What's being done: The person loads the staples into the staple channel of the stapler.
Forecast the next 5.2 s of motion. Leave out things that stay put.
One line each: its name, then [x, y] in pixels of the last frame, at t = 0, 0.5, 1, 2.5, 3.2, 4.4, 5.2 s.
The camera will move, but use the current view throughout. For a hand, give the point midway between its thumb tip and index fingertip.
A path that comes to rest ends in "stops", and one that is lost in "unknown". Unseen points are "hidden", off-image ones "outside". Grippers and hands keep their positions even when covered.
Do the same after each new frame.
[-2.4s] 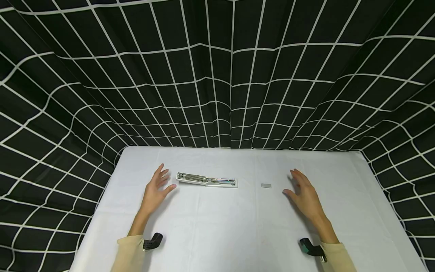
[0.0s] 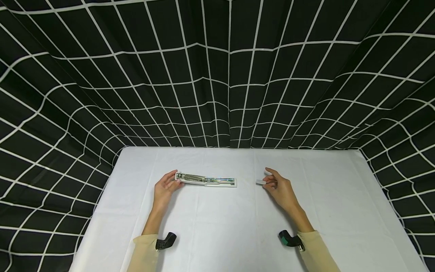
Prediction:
silver strip of staples: [260, 182] [257, 182] [252, 180] [230, 178] [229, 180] [228, 180] hidden
right hand: [269, 177] [265, 178] [258, 179] [237, 177] [235, 179] [236, 180] [238, 183]

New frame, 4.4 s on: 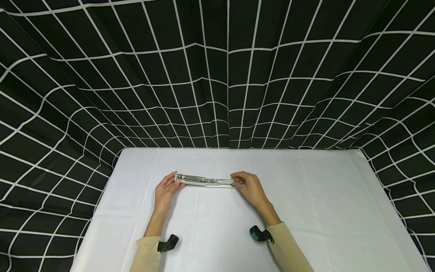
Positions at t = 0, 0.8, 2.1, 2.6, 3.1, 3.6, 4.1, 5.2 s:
white stapler: [205, 181] [206, 181] [209, 180] [211, 179] [214, 179] [219, 178] [222, 179] [222, 180]
left hand: [182, 177] [182, 177] [197, 169] [202, 169] [208, 171] [220, 174] [227, 178] [229, 180]

